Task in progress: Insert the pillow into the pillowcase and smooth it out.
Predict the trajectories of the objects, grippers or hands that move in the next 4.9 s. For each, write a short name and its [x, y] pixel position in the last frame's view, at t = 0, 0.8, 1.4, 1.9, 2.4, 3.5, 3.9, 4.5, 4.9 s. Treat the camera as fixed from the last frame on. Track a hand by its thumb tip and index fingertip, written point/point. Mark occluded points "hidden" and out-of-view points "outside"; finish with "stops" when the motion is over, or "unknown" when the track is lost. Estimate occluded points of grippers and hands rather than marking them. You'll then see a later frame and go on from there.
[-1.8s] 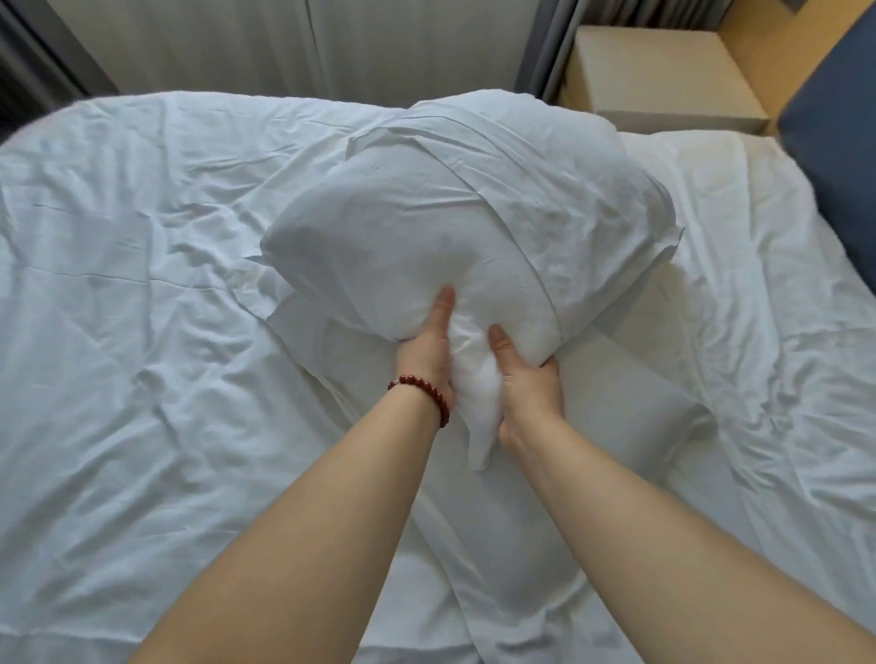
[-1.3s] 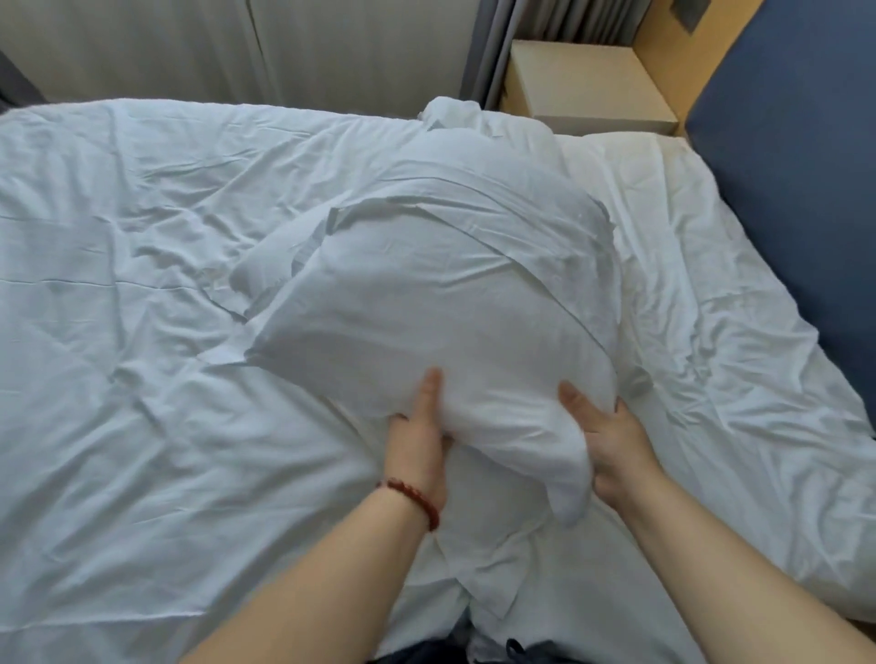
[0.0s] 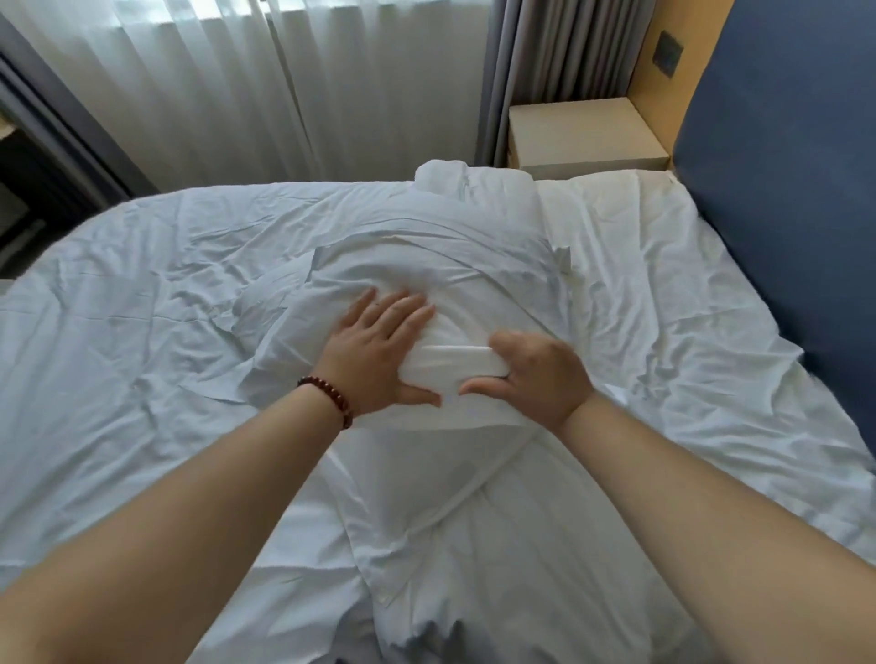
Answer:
white pillow with flanged pillowcase: [424, 294] [565, 185] [651, 228] [682, 233] [765, 232] [638, 224] [621, 225] [639, 212] [656, 163]
left hand: [441, 395]/[422, 307] [647, 31]/[554, 19] [863, 27]/[761, 55] [813, 122]/[788, 41] [846, 124]/[804, 79] [545, 266]/[506, 308] [539, 262]/[531, 314] [558, 218]/[537, 251] [577, 135]/[558, 166]
right hand: [459, 379]/[503, 357] [667, 46]/[695, 30] [841, 69]/outside [830, 140]/outside [824, 186]/outside [664, 174]/[727, 104] [637, 185]/[686, 123] [684, 142]/[712, 115] [746, 69]/[768, 72]

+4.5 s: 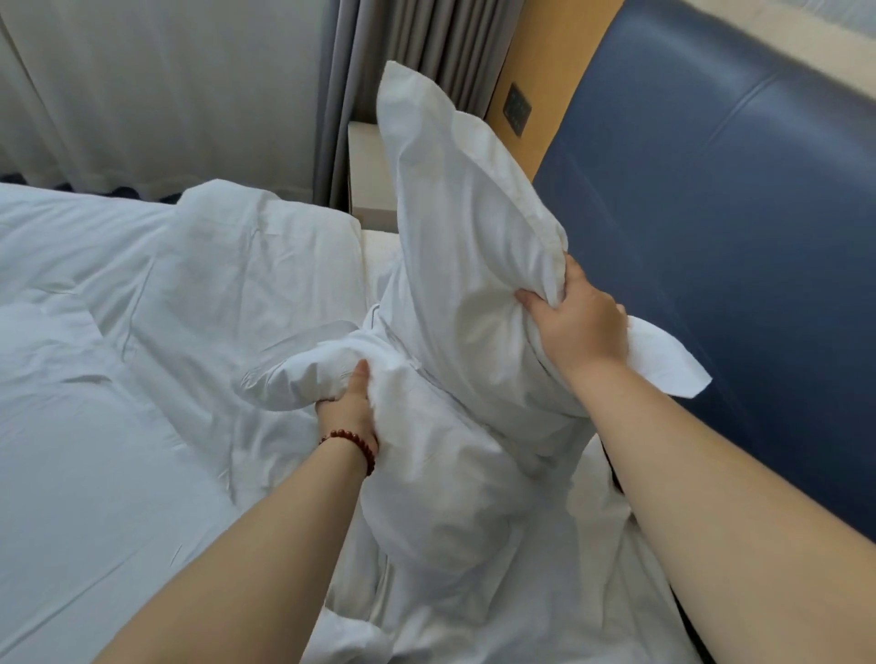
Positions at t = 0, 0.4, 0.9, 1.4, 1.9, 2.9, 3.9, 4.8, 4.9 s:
white pillow with flanged pillowcase: [465, 376] [491, 294] [496, 287] [487, 275] [496, 261] [566, 243] [562, 244] [508, 283] [507, 283]
left hand: [356, 353]/[332, 383] [392, 222]/[373, 250] [430, 232]/[398, 245] [407, 261]/[369, 271] [436, 284]/[411, 272] [634, 205]/[639, 188] [576, 239]/[556, 218] [406, 261]/[389, 246] [403, 250]/[385, 234]
right hand: [526, 285]/[560, 249] [600, 191]/[621, 199] [584, 183]/[602, 195] [582, 199]/[637, 176] [593, 252]/[637, 206] [624, 228]/[641, 213] [652, 221]/[672, 192] [498, 249]/[500, 234] [499, 255]/[501, 241]

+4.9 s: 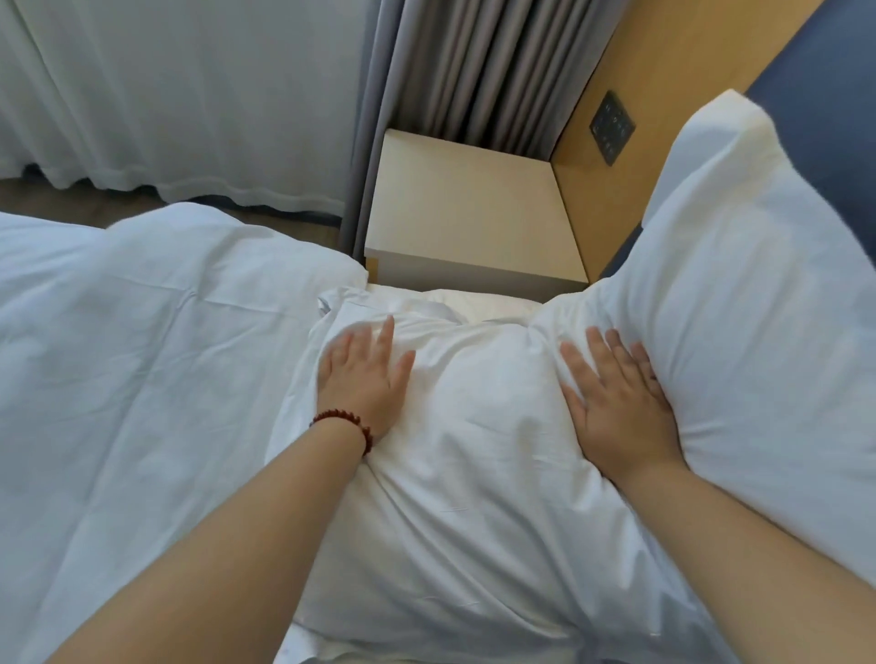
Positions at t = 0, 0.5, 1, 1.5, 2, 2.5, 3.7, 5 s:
white pillow with flanged pillowcase: [575, 438] [574, 449] [563, 445] [571, 428] [596, 440] [589, 450] [476, 487] [462, 519]
left hand: [404, 351]/[382, 316] [401, 334]/[359, 354] [464, 365]/[435, 312] [429, 392]/[408, 347] [433, 397]/[410, 355] [516, 403]/[489, 365] [247, 539]/[260, 537] [179, 624]/[184, 643]
right hand: [568, 385]/[571, 351] [576, 377]/[570, 345] [554, 384]/[556, 351] [575, 305]/[596, 280] [632, 291]/[664, 257] [562, 357]/[575, 306] [316, 619]/[365, 529] [290, 618]/[311, 542]

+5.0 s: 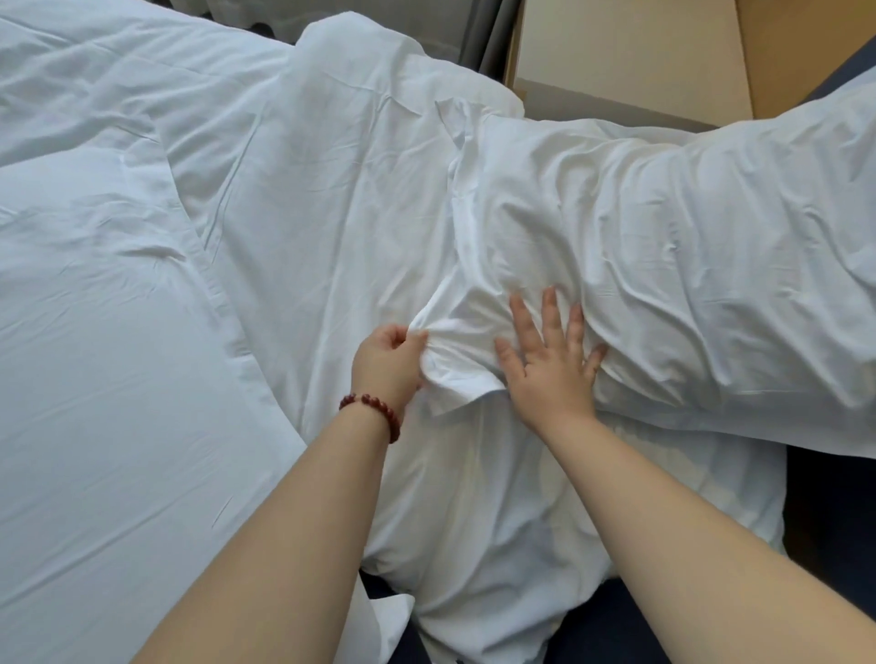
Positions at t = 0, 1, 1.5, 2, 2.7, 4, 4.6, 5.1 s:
white pillow with flanged pillowcase: [664, 274] [657, 274] [631, 271] [631, 263] [624, 260] [617, 255] [689, 273] [692, 285]
left hand: [418, 334]/[422, 346] [412, 336]/[413, 347] [441, 282]/[439, 288] [440, 250]/[444, 243] [431, 231]/[431, 232] [459, 283]/[455, 304] [465, 366]/[456, 313] [534, 393]/[518, 414]
right hand: [499, 341]/[514, 294] [479, 404]/[479, 435] [499, 257]/[517, 218] [516, 228]/[539, 188] [504, 209]/[512, 170] [493, 226]/[503, 191] [559, 421]/[562, 372] [635, 428]/[638, 428]

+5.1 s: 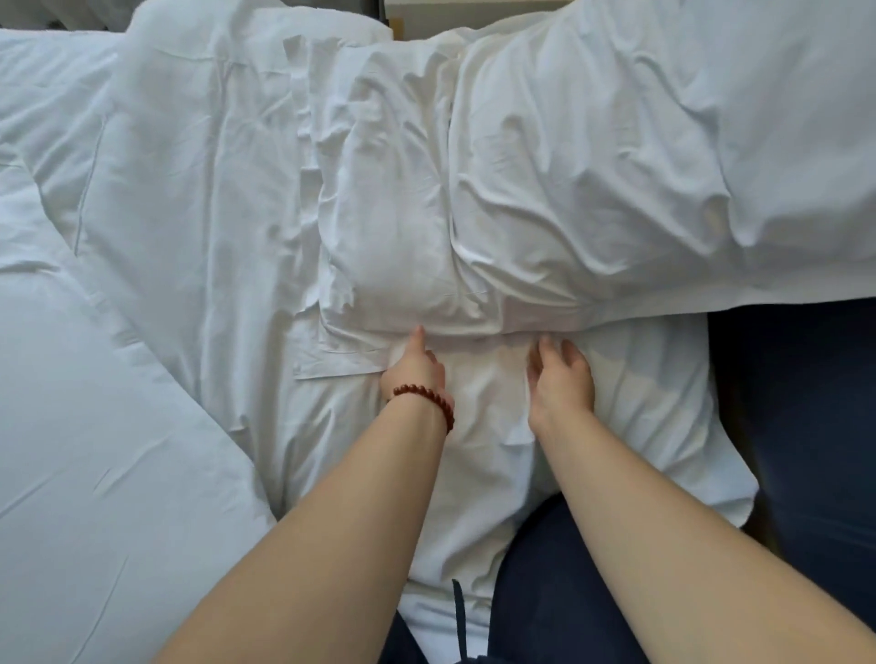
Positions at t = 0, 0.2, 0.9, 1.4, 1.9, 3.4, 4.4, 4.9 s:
white pillow with flanged pillowcase: [561, 178] [562, 181] [575, 187] [584, 181] [590, 143] [614, 154] [619, 177] [622, 156]
left hand: [424, 326]/[426, 351] [427, 332]/[427, 330] [467, 352]/[469, 355] [518, 327]/[527, 339] [772, 135]/[729, 86] [574, 100]/[545, 107] [541, 126]/[519, 85] [444, 160]/[419, 120]
right hand: [541, 339]/[555, 340] [542, 319]/[554, 308] [587, 339]/[588, 336] [669, 307]/[672, 308] outside outside [647, 55]/outside [566, 62]/outside

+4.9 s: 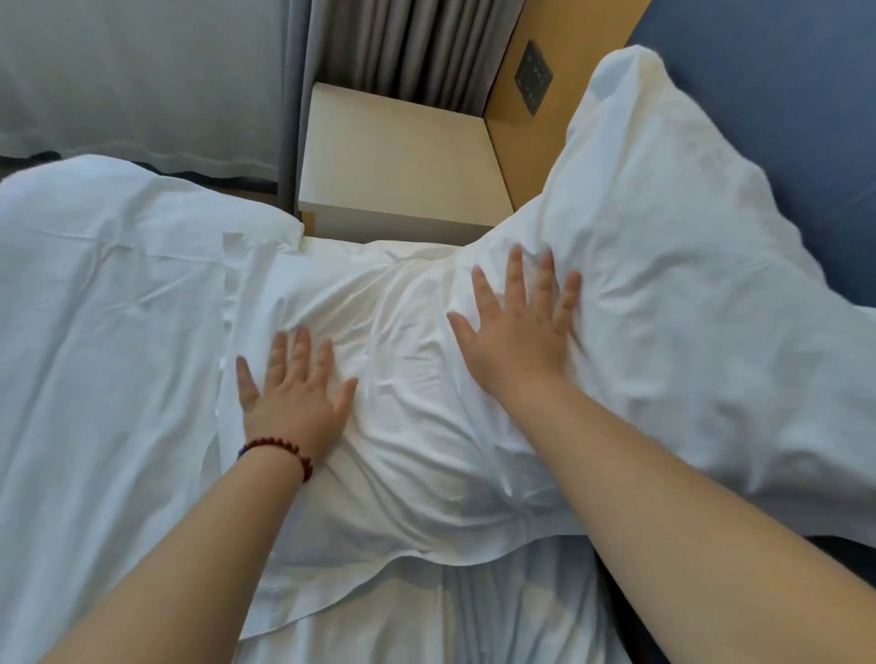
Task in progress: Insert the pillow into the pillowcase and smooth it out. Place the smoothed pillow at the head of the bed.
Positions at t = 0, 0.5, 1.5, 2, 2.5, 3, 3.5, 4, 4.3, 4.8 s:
white pillow with flanged pillowcase: [506, 363] [490, 375] [681, 537] stops
left hand: [345, 374]/[322, 331] [295, 411]/[279, 370] outside outside unknown
right hand: [458, 313]/[485, 265] [407, 356]/[430, 313] outside outside outside outside unknown

